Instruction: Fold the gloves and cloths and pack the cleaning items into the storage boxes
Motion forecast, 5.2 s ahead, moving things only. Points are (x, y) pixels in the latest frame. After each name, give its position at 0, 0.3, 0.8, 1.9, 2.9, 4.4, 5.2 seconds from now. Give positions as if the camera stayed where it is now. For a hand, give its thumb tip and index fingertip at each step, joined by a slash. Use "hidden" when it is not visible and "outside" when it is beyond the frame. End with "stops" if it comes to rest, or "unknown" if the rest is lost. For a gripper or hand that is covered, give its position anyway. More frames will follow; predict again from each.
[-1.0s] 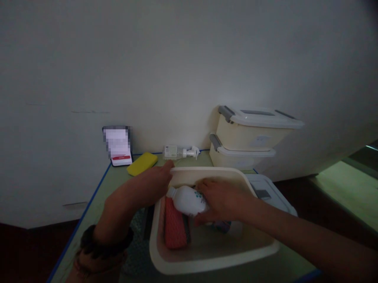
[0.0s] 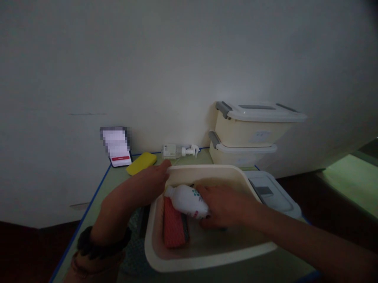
large white bottle with teal label: (198, 207) (199, 208) (204, 224) (202, 225) (201, 226) (259, 195) (259, 195)
left hand: (164, 176)/(169, 176) (165, 176)/(170, 174) (167, 176)/(170, 177) (166, 177)/(171, 172) (167, 176)/(171, 171) (173, 175)/(169, 173) (174, 168)/(175, 161)
right hand: (202, 226)/(197, 197) (204, 231)/(197, 199) (215, 247)/(194, 213) (209, 244)/(192, 208) (205, 252)/(196, 218) (224, 193)/(216, 190) (254, 170)/(237, 172)

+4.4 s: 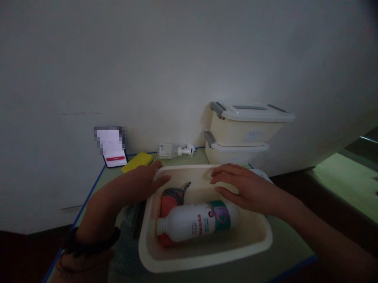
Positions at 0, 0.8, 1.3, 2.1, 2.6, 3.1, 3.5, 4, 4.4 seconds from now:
open cream storage box: (204, 218) (203, 213) (259, 184) stops
clear pump bottle: (171, 151) (171, 151) (171, 151) (171, 151) (171, 151) (171, 151) (170, 151) (169, 158) (157, 148)
left hand: (169, 175)/(164, 173) (169, 167)/(170, 161) (221, 152)/(217, 162) (209, 163)/(205, 163) (177, 164)/(178, 165) (154, 154)/(155, 145) (163, 164)/(167, 147) (163, 168)/(165, 153) (160, 158)/(156, 139)
right hand: (218, 191)/(211, 188) (247, 169)/(231, 171) (281, 160)/(268, 162) (284, 153)/(273, 157) (213, 175)/(207, 172) (166, 192)/(160, 198) (172, 185)/(166, 188) (173, 182)/(168, 188) (177, 180)/(173, 180)

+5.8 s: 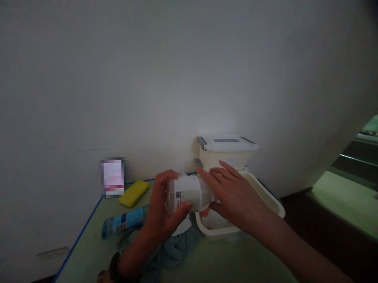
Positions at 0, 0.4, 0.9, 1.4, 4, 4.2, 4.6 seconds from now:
open cream storage box: (241, 207) (241, 207) (233, 209) (233, 227) (193, 243) (193, 243) (196, 247)
clear pump bottle: (189, 194) (218, 181) (234, 183) (228, 181) (194, 210) (188, 217) (176, 224)
left hand: (189, 199)/(179, 178) (191, 185)/(189, 175) (202, 195)/(196, 191) (191, 203)/(190, 188) (172, 234)/(171, 238) (157, 213)/(159, 192) (156, 208)/(161, 196)
right hand: (210, 198)/(198, 170) (230, 192)/(224, 167) (242, 194)/(238, 178) (236, 194)/(235, 176) (204, 228)/(199, 196) (197, 238)/(190, 201) (186, 233)/(177, 212)

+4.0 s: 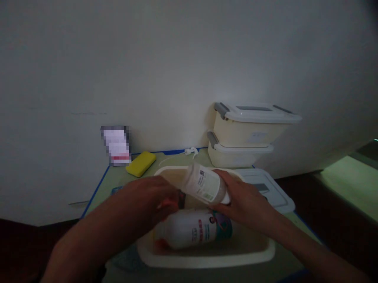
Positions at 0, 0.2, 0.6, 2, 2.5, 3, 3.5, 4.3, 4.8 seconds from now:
clear pump bottle: (205, 186) (197, 192) (184, 198) (178, 198) (184, 198) stops
white spray nozzle with tube: (191, 151) (191, 151) (191, 151) (191, 151) (191, 151) hidden hidden (201, 168) (205, 165)
left hand: (181, 211)/(180, 214) (163, 188)/(164, 165) (161, 182)/(167, 169) unknown
right hand: (215, 204)/(211, 172) (208, 214)/(200, 177) (195, 207)/(185, 186) (176, 207)/(176, 193) (189, 162)/(188, 161) unknown

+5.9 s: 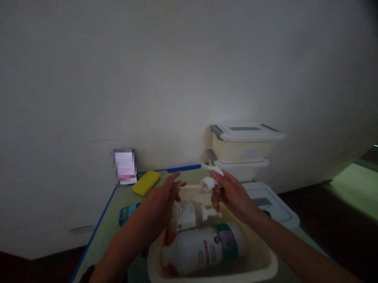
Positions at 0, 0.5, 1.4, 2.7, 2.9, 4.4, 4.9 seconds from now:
left hand: (179, 190)/(182, 177) (193, 198)/(189, 184) (173, 176)/(155, 155) (183, 200)/(182, 180) (185, 204)/(183, 186) unknown
right hand: (211, 172)/(214, 182) (213, 170)/(213, 179) (216, 171)/(212, 173) (217, 170)/(211, 177) (217, 170)/(211, 175) stops

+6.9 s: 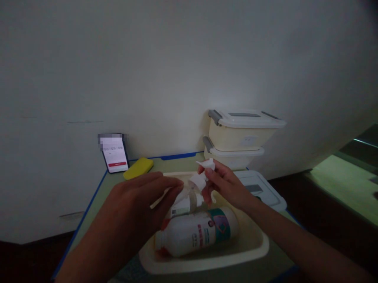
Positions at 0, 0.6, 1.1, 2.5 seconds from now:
white spray nozzle with tube: (201, 175) (197, 179) (202, 177) (197, 189)
left hand: (177, 188)/(179, 190) (178, 191)/(180, 194) (164, 175)/(170, 186) (175, 185)/(176, 170)
right hand: (204, 170)/(201, 174) (200, 180)/(200, 180) (204, 180)/(200, 174) (187, 198)/(186, 179)

